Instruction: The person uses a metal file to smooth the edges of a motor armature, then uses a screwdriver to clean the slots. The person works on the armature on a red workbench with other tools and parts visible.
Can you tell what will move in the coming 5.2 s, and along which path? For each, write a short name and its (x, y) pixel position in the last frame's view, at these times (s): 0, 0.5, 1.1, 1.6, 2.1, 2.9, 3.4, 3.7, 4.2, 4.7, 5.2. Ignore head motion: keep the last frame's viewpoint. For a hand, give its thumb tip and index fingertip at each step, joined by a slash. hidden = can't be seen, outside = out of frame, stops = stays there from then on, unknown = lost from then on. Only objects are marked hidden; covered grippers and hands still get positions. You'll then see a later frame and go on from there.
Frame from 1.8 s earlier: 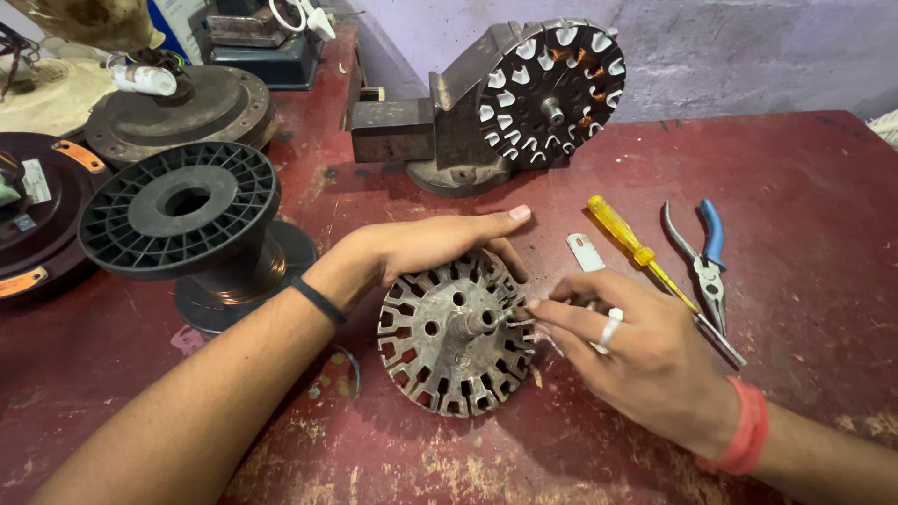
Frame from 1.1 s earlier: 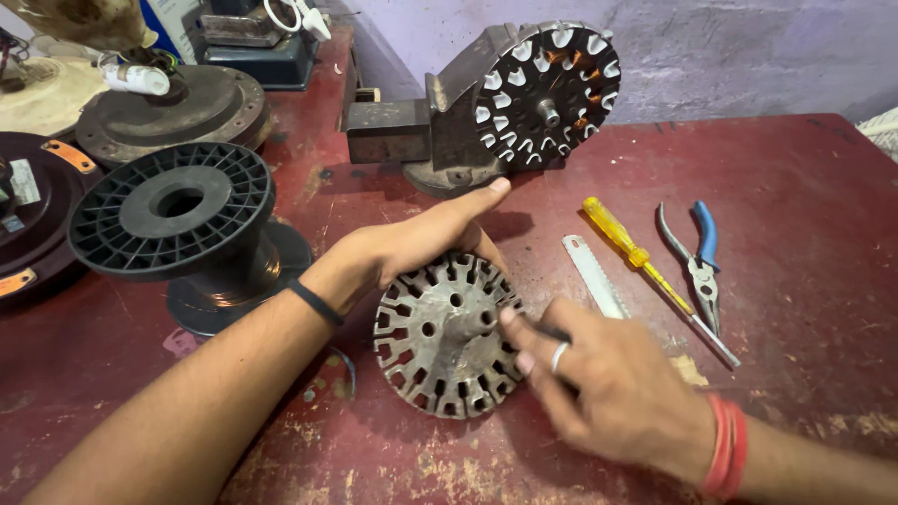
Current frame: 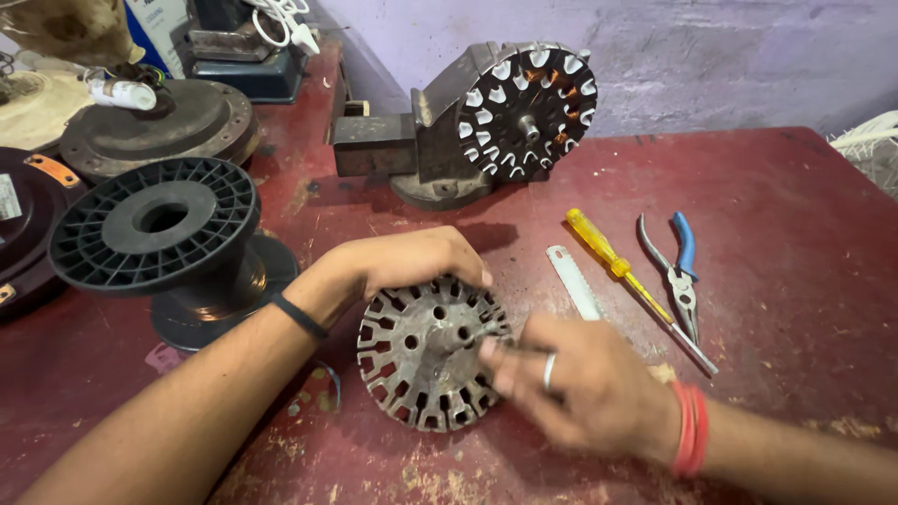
flat dark metal file: hidden hidden hidden hidden hidden (579, 342) (567, 428) stops
yellow screwdriver: (630, 279) (630, 279) (630, 279) (630, 279) (630, 279) (630, 279) (632, 279) (654, 291) (623, 341) (620, 319) (615, 331)
right hand: (509, 381)/(484, 347) (491, 370)/(484, 344) (491, 379)/(484, 356) (481, 379)/(476, 362) (480, 359)/(506, 357) (523, 344)/(520, 327) (657, 308)/(691, 307) (699, 311)/(691, 303) (569, 355)/(575, 339) (574, 325)/(577, 314) (567, 344)/(571, 340)

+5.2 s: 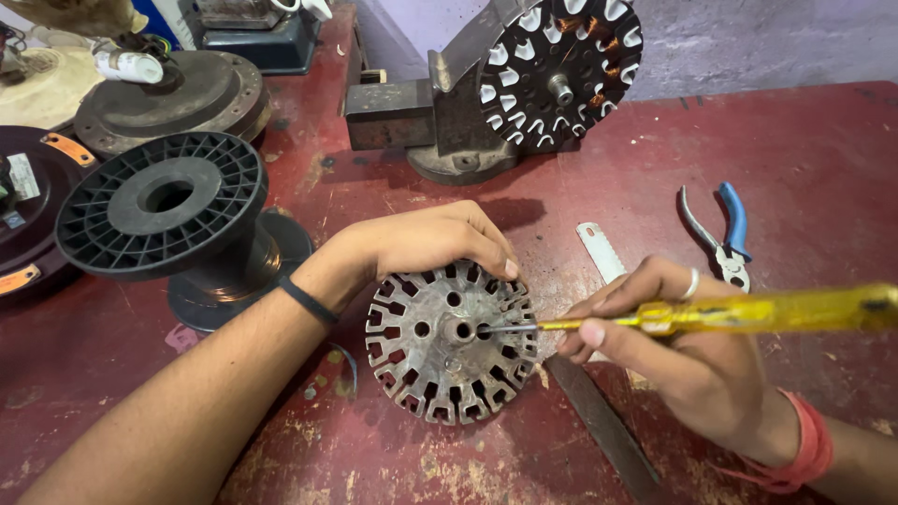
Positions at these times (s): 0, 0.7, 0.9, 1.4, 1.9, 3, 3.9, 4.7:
round slotted bare metal armature: (450, 341) (446, 332) (448, 336) (446, 334) (453, 331) (451, 329) (453, 335) (469, 324)
yellow screwdriver: (659, 318) (669, 199) (595, 235) (621, 230) (614, 268) (617, 253) (653, 189) (665, 201)
left hand: (508, 272)/(518, 281) (505, 210)/(512, 272) (503, 207)/(512, 265) (502, 211)/(507, 273) (505, 213)/(514, 274) (501, 208)/(513, 268) (497, 197)/(515, 249) (452, 155)/(460, 152)
right hand: (600, 330)/(605, 326) (612, 210)/(597, 223) (528, 256)/(530, 260) (580, 253)/(569, 240) (556, 285)/(556, 288) (567, 270)/(561, 272) (616, 181)/(609, 184) (608, 192)/(601, 187)

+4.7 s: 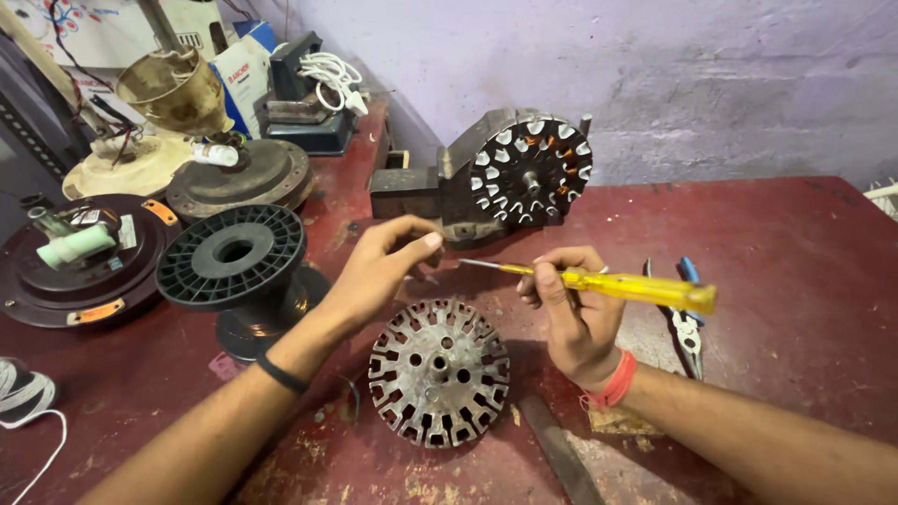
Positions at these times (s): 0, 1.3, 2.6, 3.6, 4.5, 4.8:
yellow screwdriver: (582, 281) (415, 334) (430, 280) (408, 297) (456, 249) (485, 284)
left hand: (435, 240)/(445, 236) (419, 315)/(448, 313) stops
right hand: (547, 272)/(546, 267) (470, 356)/(480, 370) (516, 345)/(505, 352) (463, 348)/(461, 354) (542, 246)/(517, 264) (561, 308)/(566, 319)

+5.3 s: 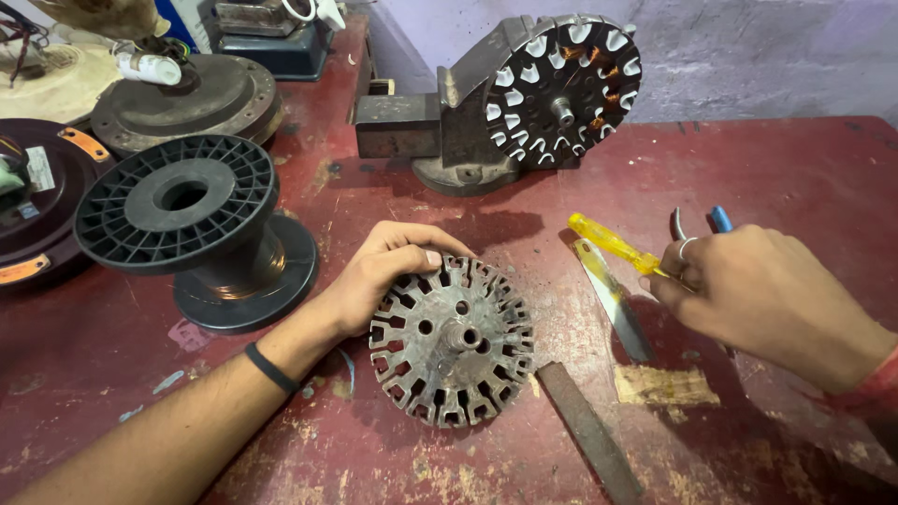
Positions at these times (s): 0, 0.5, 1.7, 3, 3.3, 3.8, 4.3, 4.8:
yellow screwdriver: (651, 267) (676, 241) (654, 288) stops
pale hacksaw blade piece: (613, 300) (613, 300) (619, 293) (611, 301) (580, 305) (544, 323) (536, 322) (500, 295)
left hand: (430, 263)/(470, 262) (439, 255)/(472, 264) (446, 254)/(472, 257) (462, 399)/(513, 249) (492, 403)/(506, 259) (503, 391)/(507, 268) (509, 387)/(503, 268) (509, 386)/(505, 264)
right hand: (665, 289)/(689, 291) (677, 261)/(706, 264) (658, 333)/(660, 306) (620, 288)/(638, 257) (571, 317)/(563, 280) (541, 374)/(509, 312) (529, 357)/(511, 300) (524, 350)/(501, 296)

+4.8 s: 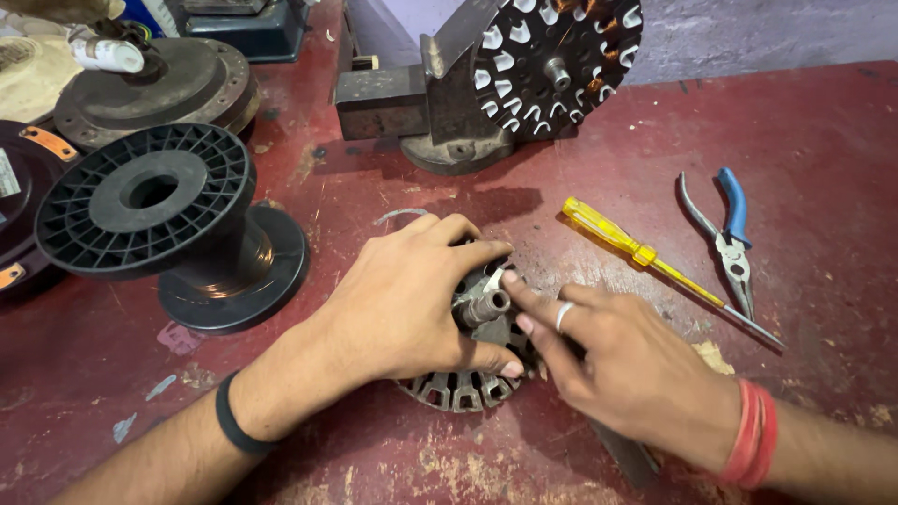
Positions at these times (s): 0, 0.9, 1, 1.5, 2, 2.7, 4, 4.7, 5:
pale hacksaw blade piece: (497, 281) (571, 304) (546, 285) (518, 311) (528, 323) (476, 276) (498, 276) (506, 291) (503, 296)
left hand: (511, 377)/(500, 248) (515, 380)/(507, 255) (514, 377)/(506, 254) (520, 365)/(509, 240) (478, 327)/(499, 219) (458, 232)/(488, 251) (457, 245)/(487, 260) stops
right hand: (525, 336)/(498, 282) (558, 326)/(552, 282) (584, 319)/(546, 274) (540, 348)/(510, 292) (534, 344)/(500, 288) (505, 327)/(520, 330) (521, 339)/(482, 272) (514, 341)/(490, 282) (500, 337)/(472, 281)

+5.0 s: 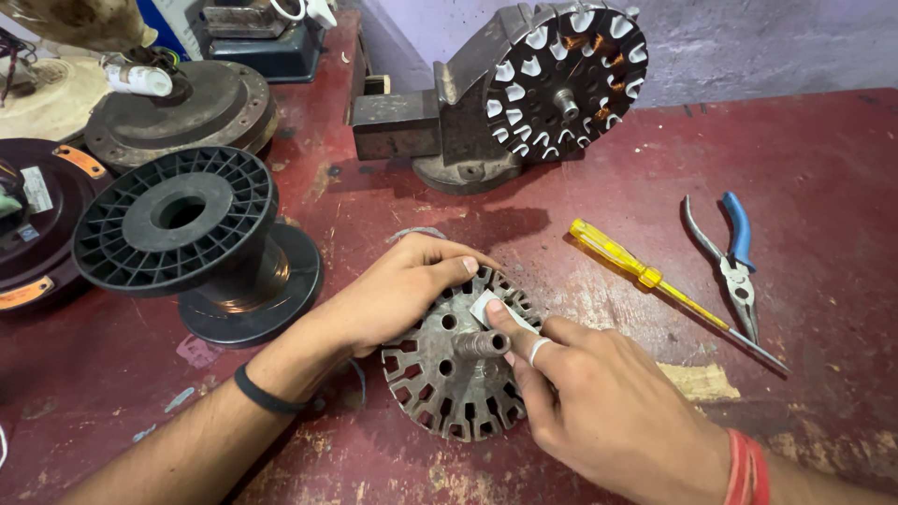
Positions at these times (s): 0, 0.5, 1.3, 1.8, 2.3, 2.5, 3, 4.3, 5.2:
pale hacksaw blade piece: (514, 317) (506, 306) (478, 308) (479, 300) (481, 307) (481, 307) (481, 295) (478, 312) (473, 308)
right hand: (510, 358)/(483, 302) (523, 362)/(487, 299) (504, 366)/(478, 308) (526, 366)/(493, 309) (508, 361)/(483, 304) (507, 357)/(482, 300) (515, 351)/(479, 287) (505, 364)/(478, 303) (514, 362)/(477, 307)

